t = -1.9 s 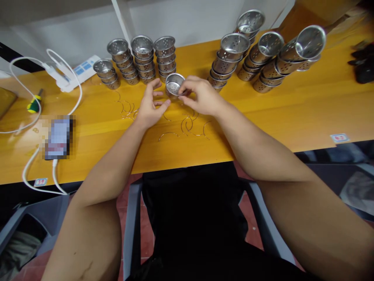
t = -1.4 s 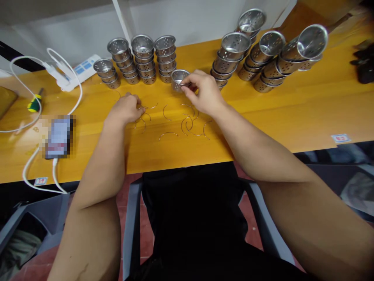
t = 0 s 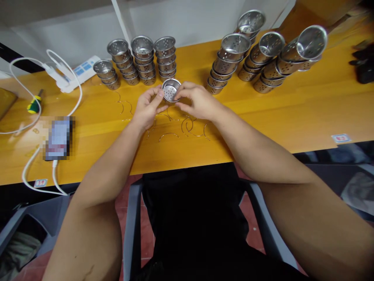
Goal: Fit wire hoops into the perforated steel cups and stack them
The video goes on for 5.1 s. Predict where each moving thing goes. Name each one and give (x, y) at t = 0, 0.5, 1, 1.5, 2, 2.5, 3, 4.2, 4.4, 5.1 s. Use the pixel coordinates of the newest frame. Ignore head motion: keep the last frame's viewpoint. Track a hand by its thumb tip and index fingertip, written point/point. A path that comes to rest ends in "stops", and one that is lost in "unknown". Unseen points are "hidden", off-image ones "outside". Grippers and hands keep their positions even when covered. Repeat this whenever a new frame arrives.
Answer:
perforated steel cup: (171, 90) (166, 93) (170, 96) (166, 89) (162, 91) (167, 95) (168, 95) (171, 99) (172, 99) (167, 100)
thin wire hoop: (162, 91) (163, 93) (174, 89) (186, 77) (181, 78) (188, 76) (184, 76) (174, 98) (172, 102) (168, 101)
left hand: (161, 92)/(163, 94) (163, 93)/(163, 95) (168, 94)/(168, 97) (171, 108)/(156, 75) (165, 106)/(163, 82) (169, 117)/(167, 84) (171, 115)/(166, 84) (180, 122)/(173, 88) (184, 119)/(174, 91) (177, 111)/(172, 94)
right hand: (173, 107)/(172, 104) (168, 111)/(164, 101) (173, 91)/(172, 92) (179, 76)/(180, 76) (181, 80)/(176, 82) (184, 74)/(182, 73) (181, 72)/(182, 81) (169, 93)/(174, 89) (169, 93)/(174, 94) (168, 105)/(177, 98)

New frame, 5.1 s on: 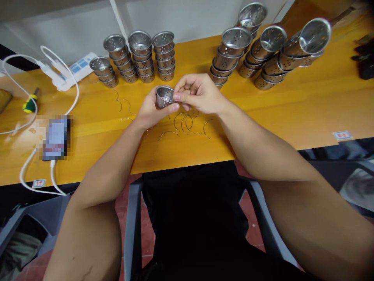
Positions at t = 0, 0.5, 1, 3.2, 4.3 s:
perforated steel cup: (165, 98) (166, 97) (161, 93) (282, 25) (283, 26)
thin wire hoop: (167, 99) (167, 99) (162, 93) hidden hidden
left hand: (176, 109)/(170, 91) (178, 111)/(169, 91) (173, 104)/(162, 82) (172, 109)/(168, 85) (173, 109)/(171, 88)
right hand: (167, 103)/(176, 96) (170, 103)/(176, 98) (169, 99)/(166, 90) (246, 36)/(258, 29) (203, 85)/(202, 75)

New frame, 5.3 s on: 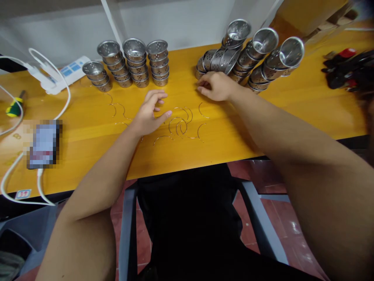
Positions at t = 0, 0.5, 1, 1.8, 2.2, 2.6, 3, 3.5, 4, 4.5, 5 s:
perforated steel cup: (157, 49) (157, 49) (157, 49) (156, 50) (167, 45) (165, 80) (174, 74) (185, 71) (182, 76) (185, 72) (161, 94)
perforated steel cup: (159, 62) (159, 62) (159, 62) (158, 62) (164, 58) (160, 89) (168, 83) (182, 82) (181, 86) (183, 83) (183, 83)
perforated steel cup: (160, 70) (160, 70) (160, 70) (160, 71) (163, 69) (158, 97) (163, 90) (178, 89) (178, 92) (181, 93) (181, 93)
perforated steel cup: (161, 80) (161, 80) (161, 80) (160, 81) (161, 80) (155, 105) (155, 101) (151, 97) (152, 93) (152, 88) (151, 85)
left hand: (167, 114)/(167, 98) (167, 114)/(167, 99) (167, 115)/(167, 99) (166, 114)/(167, 99) (166, 107)/(155, 85) (169, 110)/(156, 90) (168, 110)/(152, 87) (163, 108)/(150, 89) unknown
right hand: (197, 90)/(197, 88) (196, 88)/(198, 90) (195, 92)/(198, 92) (146, 74)/(146, 52) (155, 62)/(168, 59) (158, 91)/(166, 90) (170, 84)/(176, 87) (175, 86)/(181, 82) (174, 88)/(179, 84) (173, 83)/(177, 73) (159, 108)/(161, 77)

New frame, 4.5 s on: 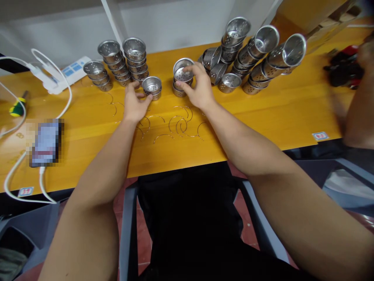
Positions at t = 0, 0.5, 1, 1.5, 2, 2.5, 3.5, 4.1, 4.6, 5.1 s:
perforated steel cup: (184, 70) (161, 92) (155, 91) (156, 92) (157, 92) (149, 90) (163, 97) (166, 101) (164, 102) (162, 101)
thin wire hoop: hidden hidden hidden hidden (166, 123) (170, 103) (174, 84) (169, 100) (166, 103) (163, 103)
left hand: (153, 96)/(140, 83) (167, 110)/(155, 79) (165, 105)/(149, 76) (167, 107)/(152, 79) (167, 107)/(152, 79) (161, 102)/(142, 75) (167, 115)/(159, 89) (171, 120)/(165, 91) (173, 116)/(167, 93) (170, 119)/(165, 93)
right hand: (173, 82)/(177, 72) (159, 107)/(161, 76) (185, 130)/(179, 121) (177, 122)/(173, 123) (170, 125)/(168, 128) (170, 112)/(175, 105) (171, 86)/(171, 87) (165, 93)/(169, 96) (164, 94)/(168, 98) (166, 104)/(172, 100)

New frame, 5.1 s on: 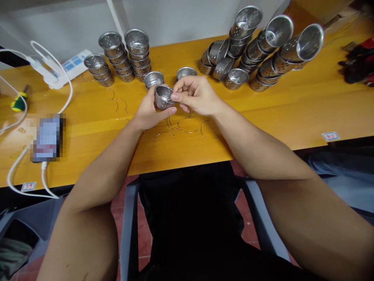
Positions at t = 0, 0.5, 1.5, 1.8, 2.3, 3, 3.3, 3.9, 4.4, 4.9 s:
perforated steel cup: (164, 97) (164, 96) (170, 80) (227, 59) (238, 71) (241, 70) stops
perforated steel cup: (186, 73) (186, 73) (186, 73) (186, 73) (186, 73) (187, 78) (191, 75) (192, 65) (164, 87) (160, 85)
perforated steel cup: (184, 88) (184, 88) (184, 88) (184, 88) (184, 88) (184, 88) (188, 86) (190, 82) stops
thin wire hoop: (166, 99) (165, 99) (169, 88) hidden hidden hidden hidden hidden hidden hidden
left hand: (173, 116)/(168, 89) (172, 114)/(167, 89) (170, 111)/(162, 82) (168, 107)/(165, 87) (167, 106)/(166, 87) (167, 106)/(167, 89) (168, 106)/(167, 90) (168, 102)/(162, 82) (169, 105)/(157, 76) (167, 101)/(153, 73)
right hand: (169, 100)/(175, 96) (166, 103)/(175, 97) (169, 93)/(171, 93) (226, 66)/(224, 63) (236, 78)/(232, 73) (181, 86)/(186, 83) (180, 83)/(185, 83) (179, 84)/(180, 62) (175, 106)/(174, 90) (179, 122)/(176, 124)

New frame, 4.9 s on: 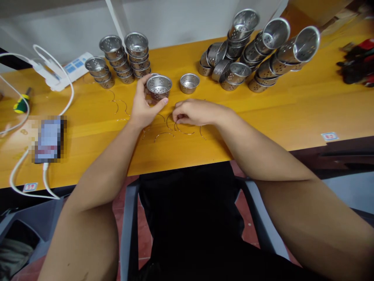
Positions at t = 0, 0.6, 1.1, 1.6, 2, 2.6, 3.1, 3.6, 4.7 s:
thin wire hoop: hidden hidden hidden hidden hidden (195, 126) (195, 126) (187, 116) (180, 69)
left hand: (166, 103)/(153, 75) (168, 106)/(155, 79) (168, 108)/(156, 79) (169, 106)/(156, 79) (168, 105)/(155, 78) (168, 106)/(156, 79) (168, 107)/(156, 78) (168, 107)/(155, 78) (162, 111)/(155, 80)
right hand: (178, 123)/(175, 125) (183, 123)/(180, 123) (189, 126)/(184, 119) unknown

